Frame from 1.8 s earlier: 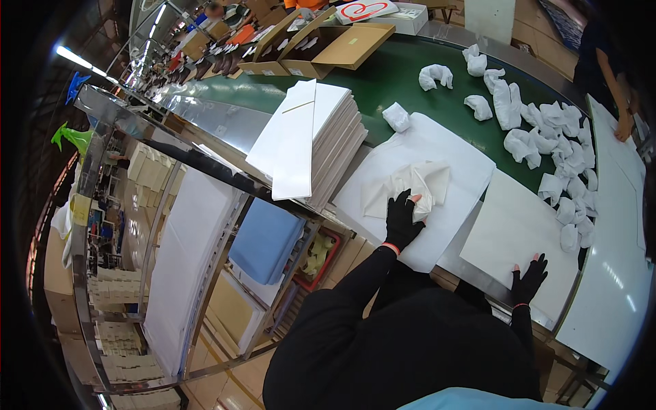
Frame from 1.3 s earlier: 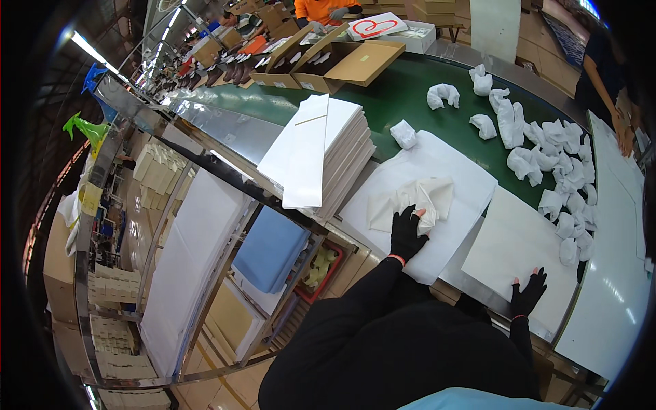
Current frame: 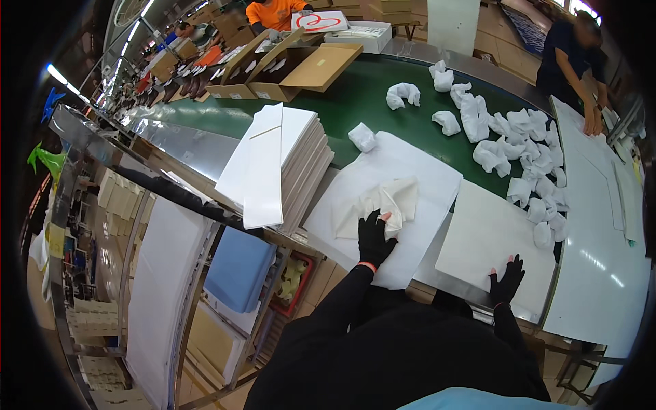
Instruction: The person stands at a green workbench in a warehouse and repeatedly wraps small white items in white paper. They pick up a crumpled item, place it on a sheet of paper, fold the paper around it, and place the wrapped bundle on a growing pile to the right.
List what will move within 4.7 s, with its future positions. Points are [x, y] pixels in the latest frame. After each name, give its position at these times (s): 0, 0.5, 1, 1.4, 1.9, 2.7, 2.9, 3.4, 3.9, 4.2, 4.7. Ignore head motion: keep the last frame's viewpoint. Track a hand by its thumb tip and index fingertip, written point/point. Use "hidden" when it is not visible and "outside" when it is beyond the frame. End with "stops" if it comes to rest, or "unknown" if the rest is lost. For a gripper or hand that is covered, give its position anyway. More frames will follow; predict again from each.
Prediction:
crumpled cream paper: [379, 206] [380, 204] [380, 204] [381, 205] [378, 206] [381, 205] [400, 202] [449, 222] [440, 242] [456, 270] [451, 248]
left hand: [395, 237]/[388, 214] [395, 235]/[389, 211] [393, 236]/[386, 213] [393, 234]/[387, 213] [390, 238]/[383, 216] [397, 228]/[386, 210] [390, 213]/[376, 200] [429, 230]/[424, 214] [382, 215]/[395, 209] [454, 275]/[457, 230] [393, 231]/[400, 203]

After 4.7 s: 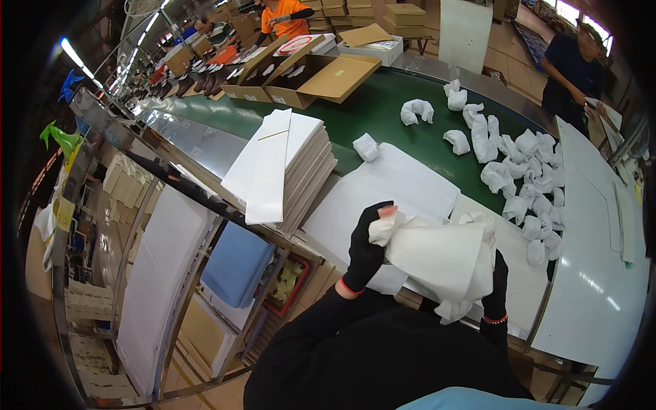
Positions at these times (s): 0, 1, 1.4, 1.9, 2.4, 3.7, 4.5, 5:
crumpled cream paper: [441, 258] [447, 274] [437, 251] [430, 254] [389, 238] [366, 248] [366, 185] [395, 228]
white tissue wrapping sheet: [387, 192] [387, 192] [387, 192] [387, 192] [387, 192] [411, 189] [393, 182] [395, 202]
left hand: [385, 237]/[394, 211] [425, 252]/[433, 235] [406, 250]/[407, 223] [431, 269]/[435, 233] [378, 244]/[384, 216] [358, 244]/[356, 225] [367, 197]/[355, 180] [397, 246]/[406, 229]
right hand: [482, 264]/[482, 251] [463, 285]/[467, 271] [474, 263]/[483, 240] [446, 275]/[438, 252] [482, 278]/[488, 270] [416, 211]/[428, 199] [400, 280]/[403, 255] [408, 257]/[402, 250]

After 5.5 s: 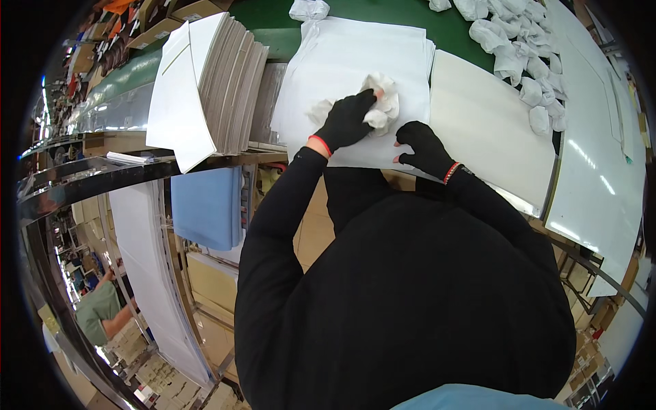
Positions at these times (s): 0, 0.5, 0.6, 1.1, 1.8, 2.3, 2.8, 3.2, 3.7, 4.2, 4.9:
crumpled cream paper: [374, 105] [362, 100] [361, 100] [367, 107] [382, 121] [379, 110] hidden hidden hidden hidden hidden
white tissue wrapping sheet: [354, 77] [358, 76] [358, 76] [350, 82] [354, 146] [362, 125] [348, 144] [360, 132] [352, 142] [352, 144] [367, 127]
left hand: [373, 123]/[380, 93] [377, 141]/[380, 115] [378, 152]/[376, 120] [368, 133]/[370, 120] [378, 143]/[380, 136] [379, 134]/[369, 101] [362, 142]/[367, 132] [365, 139]/[354, 119] [374, 144]/[356, 137] [370, 139]/[364, 121] [361, 122]/[349, 113]
right hand: [397, 159]/[401, 146] [402, 134]/[402, 126] [402, 130]/[402, 123] [397, 151]/[400, 128] [399, 145]/[400, 132] [379, 154]/[373, 115] [383, 148]/[370, 119] [380, 149]/[366, 119] [378, 128]/[374, 110] [390, 153]/[373, 128] [396, 137]/[400, 128]

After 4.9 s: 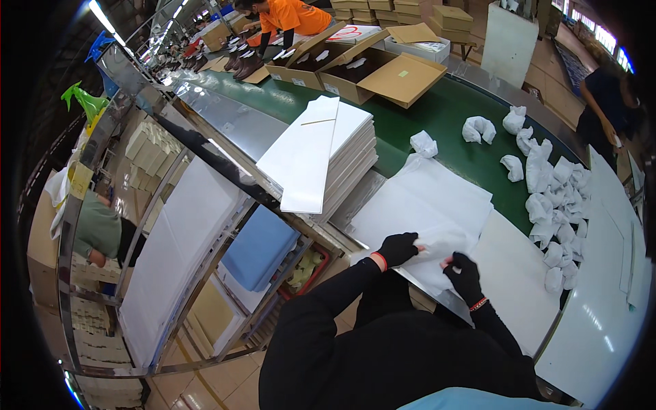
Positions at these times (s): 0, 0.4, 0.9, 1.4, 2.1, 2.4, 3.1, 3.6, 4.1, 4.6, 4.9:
white tissue wrapping sheet: [436, 251] [436, 238] [446, 246] [440, 275] [445, 276] [457, 280] [452, 254] [457, 263] [464, 278] [449, 264] [476, 296]
left hand: [421, 247]/[414, 237] [427, 243]/[420, 237] [456, 280]/[448, 213] [446, 258]/[443, 234] [440, 256]/[438, 248] [445, 265]/[454, 252] [451, 266]/[444, 248] [450, 254]/[446, 258] [463, 242]/[476, 235] [446, 234]/[446, 245] [479, 284]/[479, 275]
right hand: [442, 268]/[447, 262] [434, 254]/[428, 250] [444, 285]/[446, 261] [440, 306]/[440, 283] [453, 306]/[452, 289] [476, 308]/[476, 280] [457, 274]/[469, 239] [454, 271]/[461, 262] [500, 264]/[472, 238] [434, 300]/[464, 254] [461, 309]/[477, 280]

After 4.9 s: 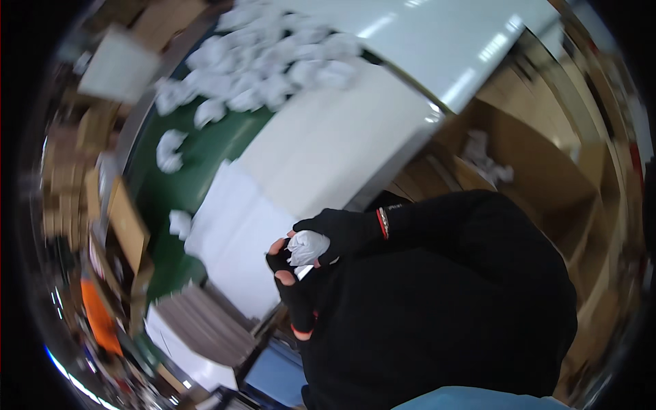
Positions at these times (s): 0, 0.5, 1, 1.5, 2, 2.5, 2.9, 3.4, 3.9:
crumpled cream paper: hidden [336, 134] [327, 148] [326, 143] [272, 242] [204, 286] [205, 267] [204, 265] [241, 279]
white tissue wrapping sheet: [241, 236] [241, 236] [241, 236] [241, 236] [241, 236] [241, 236] [241, 236] [241, 236] [256, 209]
left hand: [279, 271]/[283, 240] [330, 214]/[314, 192] [336, 349]/[186, 329] [363, 353]/[225, 324] [327, 266]/[253, 248] [212, 312]/[214, 290] [223, 296]/[223, 280] [264, 252]/[227, 250] [255, 278]/[238, 265]
right hand: [321, 267]/[293, 234] [478, 134]/[482, 94] [350, 176]/[342, 136] [350, 155]/[348, 132] [307, 212]/[304, 195] [324, 200]/[320, 189] [326, 189]/[319, 178] [234, 243]/[232, 239] [303, 255]/[292, 248]

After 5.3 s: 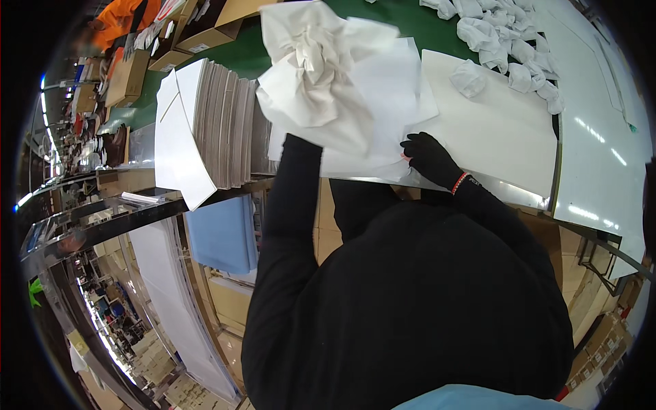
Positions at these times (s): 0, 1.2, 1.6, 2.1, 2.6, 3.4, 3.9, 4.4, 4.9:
crumpled cream paper: [316, 77] [384, 136] [373, 130] hidden hidden hidden hidden hidden hidden
white tissue wrapping sheet: [384, 113] [365, 151] [373, 153] [350, 144] [363, 120] [335, 161] [285, 251] [285, 266] [298, 256]
left hand: [318, 87]/[312, 76] [372, 134]/[370, 132] [375, 166]/[370, 136] [355, 128]/[343, 114] [362, 135]/[347, 111] [378, 144]/[329, 93] [312, 187]/[324, 163] [317, 219]/[324, 185] [361, 244]/[319, 190]
right hand: [412, 161]/[408, 155] [401, 177]/[401, 168] [392, 159]/[377, 133] [381, 151]/[362, 121] [398, 131]/[400, 99] [403, 176]/[400, 147] [380, 220]/[370, 190] [377, 237]/[370, 214] [381, 217]/[373, 141]

